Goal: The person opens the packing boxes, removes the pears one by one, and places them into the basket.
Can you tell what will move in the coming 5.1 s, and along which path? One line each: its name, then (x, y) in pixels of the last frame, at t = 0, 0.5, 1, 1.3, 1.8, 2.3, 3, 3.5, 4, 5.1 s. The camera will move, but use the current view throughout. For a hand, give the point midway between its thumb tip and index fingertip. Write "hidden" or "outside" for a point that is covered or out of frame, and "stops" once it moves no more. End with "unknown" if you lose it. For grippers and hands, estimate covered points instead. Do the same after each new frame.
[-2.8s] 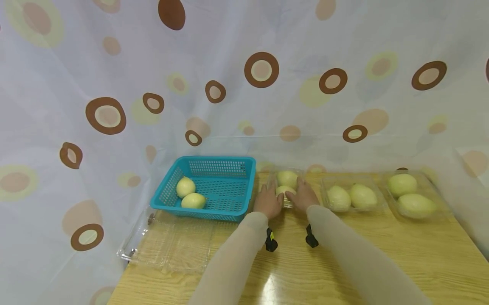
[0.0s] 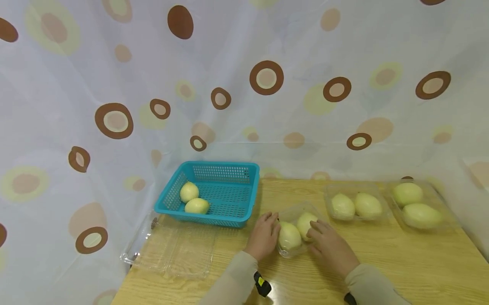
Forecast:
clear plastic clamshell box: (297, 230) (296, 228) (292, 226) (293, 227) (293, 227) (290, 226) stops
yellow pear: (289, 236) (286, 233) (280, 229) (277, 228) stops
left hand: (283, 215) (286, 219) (280, 226) (280, 243) (308, 251) (308, 243) stops
right hand: (311, 241) (302, 238) (308, 231) (324, 239) (321, 241) (318, 246) (316, 243) (318, 242) (320, 243) (318, 240)

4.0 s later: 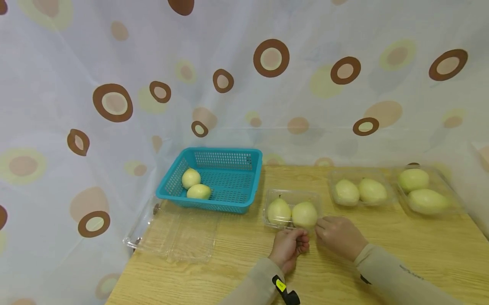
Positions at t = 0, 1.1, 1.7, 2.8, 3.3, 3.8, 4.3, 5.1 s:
right hand: (324, 229) (321, 225) (321, 225) (323, 216) (326, 212) (325, 194) (323, 175) (320, 162)

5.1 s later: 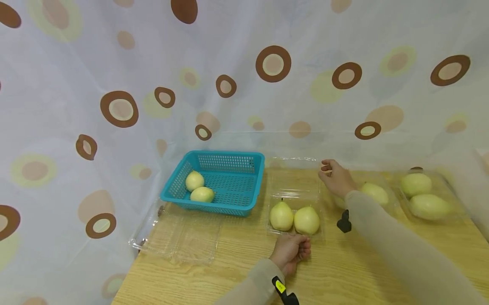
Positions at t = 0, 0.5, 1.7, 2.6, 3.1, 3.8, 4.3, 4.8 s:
left hand: (312, 235) (313, 235) (311, 236) (295, 206) (294, 211) (293, 213) (293, 213) (295, 208)
right hand: (322, 165) (320, 175) (316, 186) (326, 206) (323, 217) stops

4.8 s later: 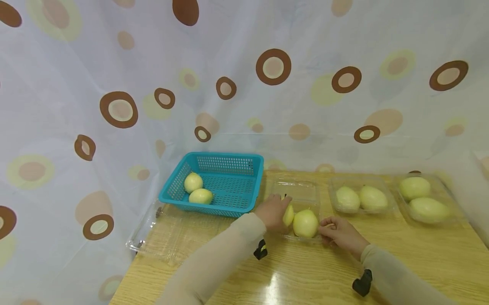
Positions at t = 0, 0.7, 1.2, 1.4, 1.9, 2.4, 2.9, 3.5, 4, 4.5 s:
yellow pear: (286, 214) (265, 192) (239, 179) (230, 175) (217, 176) (214, 177) (214, 179) (215, 182) (221, 185) (221, 185)
left hand: (294, 211) (275, 190) (248, 177) (239, 173) (226, 171) (223, 173) (224, 179) (223, 183) (220, 178) (231, 166)

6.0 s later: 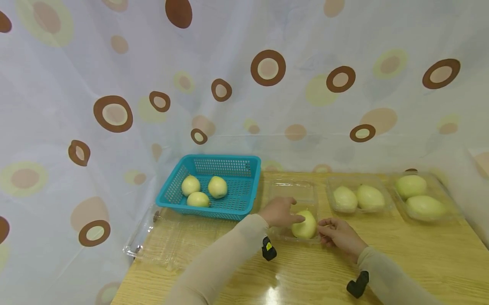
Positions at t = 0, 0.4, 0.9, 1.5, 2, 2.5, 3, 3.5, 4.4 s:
yellow pear: (303, 225) (304, 224) (306, 224) (304, 223) (300, 211) (276, 189) (248, 182) (223, 186) (220, 198)
left hand: (304, 208) (309, 218) (310, 221) (309, 219) (305, 209) (284, 186) (256, 178) (232, 182) (229, 194)
right hand: (321, 222) (320, 222) (321, 222) (321, 222) (321, 220) (320, 217) (320, 218) (318, 213) (319, 209)

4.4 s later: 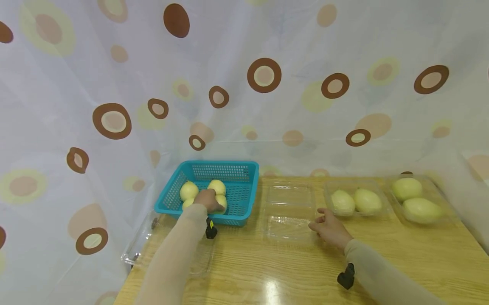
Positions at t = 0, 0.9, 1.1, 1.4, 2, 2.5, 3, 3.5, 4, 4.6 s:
clear plastic clamshell box: (290, 216) (288, 213) (285, 211) (285, 206) (283, 197) (281, 195) (281, 203) stops
left hand: (228, 200) (284, 220) (283, 223) (284, 223) (283, 211) (283, 207) (287, 207) (296, 202) (319, 201) (347, 210)
right hand: (317, 214) (314, 203) (313, 201) (312, 198) (309, 184) (308, 183) (305, 184) (310, 182) (352, 176) (362, 189)

